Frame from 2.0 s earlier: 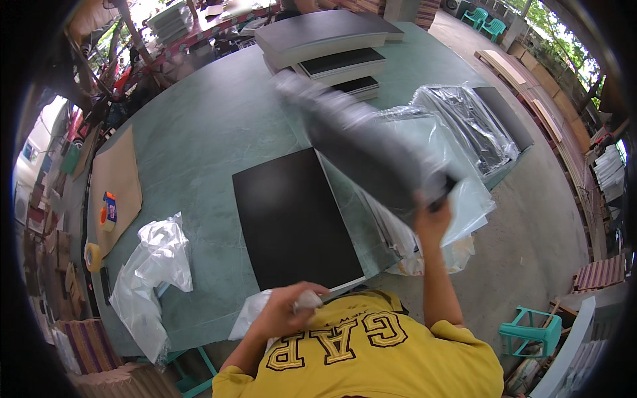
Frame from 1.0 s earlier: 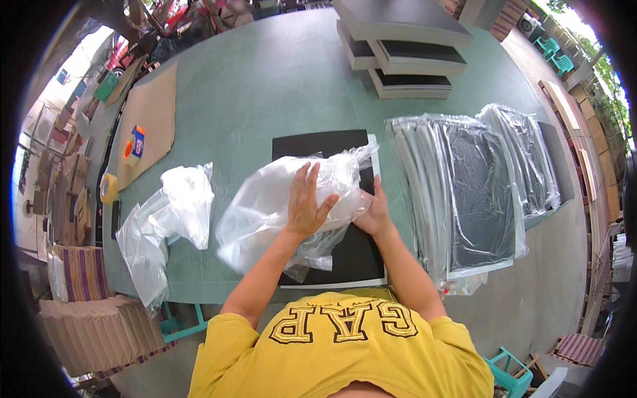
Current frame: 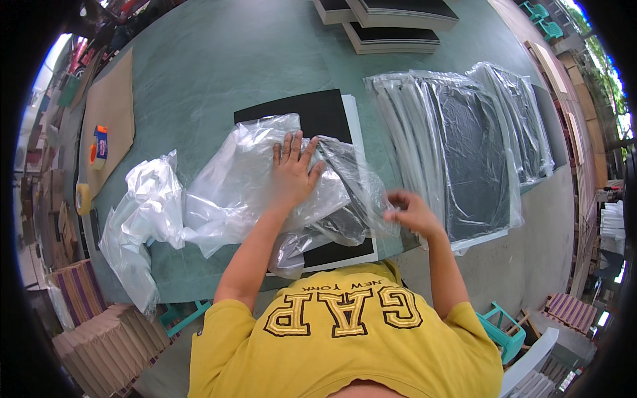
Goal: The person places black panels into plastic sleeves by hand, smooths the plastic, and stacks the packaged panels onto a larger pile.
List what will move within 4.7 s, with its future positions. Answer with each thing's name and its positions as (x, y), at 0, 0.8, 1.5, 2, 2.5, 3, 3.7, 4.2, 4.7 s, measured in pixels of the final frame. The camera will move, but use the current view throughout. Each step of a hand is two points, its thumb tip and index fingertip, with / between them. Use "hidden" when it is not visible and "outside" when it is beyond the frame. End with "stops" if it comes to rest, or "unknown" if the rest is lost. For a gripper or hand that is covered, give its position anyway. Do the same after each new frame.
black and white panel: (307, 181) (307, 181) (307, 181) (307, 181) (307, 181) (307, 181) (307, 181) (304, 185) (290, 177)
bunch of clear plastic sleeves: (254, 184) (218, 202) (239, 249) (180, 196) (247, 281) (203, 216) (218, 221) (219, 193) (188, 198)
clear plastic sleeve: (353, 194) (331, 206) (339, 179) (280, 174) (325, 251) (318, 186) (281, 161) (289, 112) (269, 101)
left hand: (321, 164)/(315, 138) (208, 166)/(210, 156) (318, 198)/(309, 200) (298, 205)/(284, 189) (303, 203)/(315, 215) (247, 252)/(242, 250) (211, 182)/(213, 184) (222, 126)/(233, 112) (185, 143)/(189, 134)
right hand: (383, 212)/(385, 197) (394, 161)/(391, 161) (331, 159)/(326, 168) (333, 168)/(333, 162) (350, 255)/(322, 230) (394, 205)/(376, 189) (358, 147)/(348, 132) (357, 98)/(341, 93) (372, 81)/(361, 82)

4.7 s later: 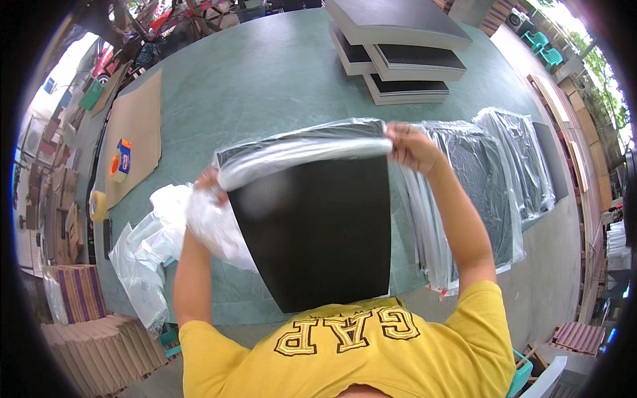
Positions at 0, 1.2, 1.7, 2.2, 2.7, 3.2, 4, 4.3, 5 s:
black and white panel: (317, 219) (335, 225) (333, 232) (471, 183) (478, 205) stops
bunch of clear plastic sleeves: (219, 227) (231, 268) (238, 299) (288, 291) (290, 222) (310, 207) (316, 216) (315, 215) (242, 190)
clear plastic sleeve: (304, 149) (334, 215) (333, 232) (470, 183) (478, 205) stops
clear plastic sleeve: hidden hidden hidden hidden hidden hidden hidden (394, 228) (348, 230)
left hand: (222, 176)/(225, 168) (277, 274)/(278, 264) (277, 306)/(280, 304) (277, 278)/(278, 273) (293, 216)/(289, 207) (349, 250)/(343, 214) (362, 227)/(360, 216) (361, 223)/(356, 212) (263, 220)/(264, 216)
right hand: (393, 138)/(384, 139) (402, 268)/(399, 240) (387, 303)/(387, 284) (497, 243)/(510, 235) (469, 237)/(472, 229) (379, 226)/(367, 227) (392, 220)/(388, 229) (403, 242)/(400, 245) (425, 219)/(417, 221)

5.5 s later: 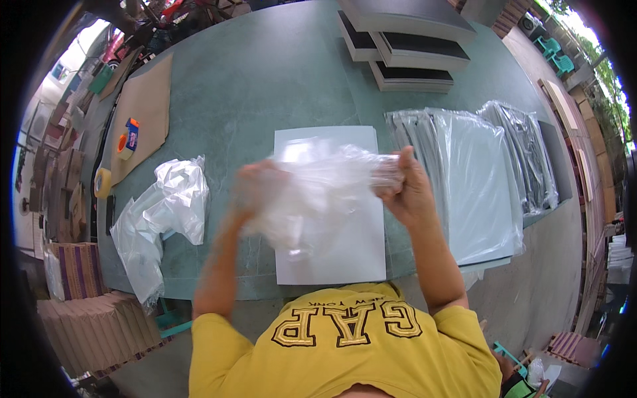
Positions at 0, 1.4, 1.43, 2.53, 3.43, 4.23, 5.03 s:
black and white panel: (329, 209) (329, 209) (329, 209) (331, 189) (320, 194) (330, 208) (493, 185)
bunch of clear plastic sleeves: (294, 204) (233, 185) (246, 186) (246, 181) (243, 235) (227, 290) (312, 251)
clear plastic sleeve: (348, 179) (349, 172) (357, 175) (325, 121) (319, 182) (329, 208) (494, 186)
left hand: (284, 174)/(278, 176) (277, 248)/(275, 246) (292, 262)/(289, 258) (259, 131)/(265, 116) (322, 243)/(315, 236) (283, 284)/(277, 275) (310, 275)/(308, 264)
right hand: (397, 156)/(389, 171) (400, 195)/(399, 187) (400, 187)/(399, 179) (393, 121)/(385, 109) (335, 245)/(332, 216) (392, 277)/(392, 252) (508, 239)/(513, 233)

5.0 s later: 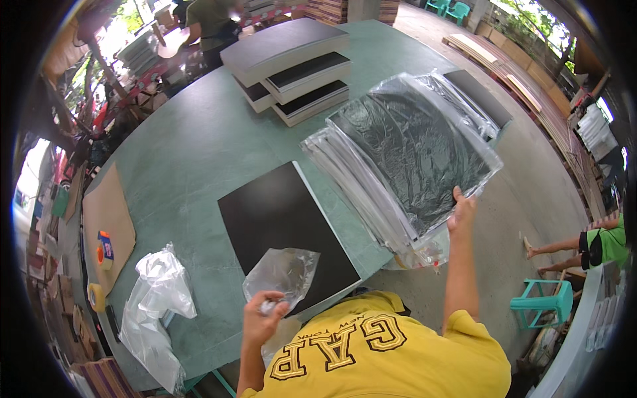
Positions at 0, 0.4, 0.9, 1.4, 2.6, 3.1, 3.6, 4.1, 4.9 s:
black and white panel: (416, 151) (407, 168) (391, 166) stops
bunch of clear plastic sleeves: (279, 284) (203, 288) (258, 245) (259, 247) (268, 252) (230, 257) (256, 254) (222, 235) (246, 271)
clear plastic sleeve: (416, 151) (407, 168) (391, 166) stops
clear plastic sleeve: hidden hidden hidden hidden (310, 224) (290, 248) (299, 229) (297, 213) (312, 257)
left hand: (287, 304)/(282, 296) (138, 268)/(139, 265) (257, 203)/(267, 207) (220, 199)/(218, 194) (244, 239)/(248, 241) (225, 255)/(223, 250) (285, 236)/(283, 237) (305, 254)/(296, 246) (285, 292)/(286, 287)
right hand: (453, 185)/(457, 178) (458, 195)/(465, 188) (318, 257)/(314, 248) (307, 230)/(306, 232) (328, 195)/(325, 197) (307, 212)/(304, 212) (309, 195)/(305, 214) (287, 177)/(280, 171) (350, 255)/(338, 251)

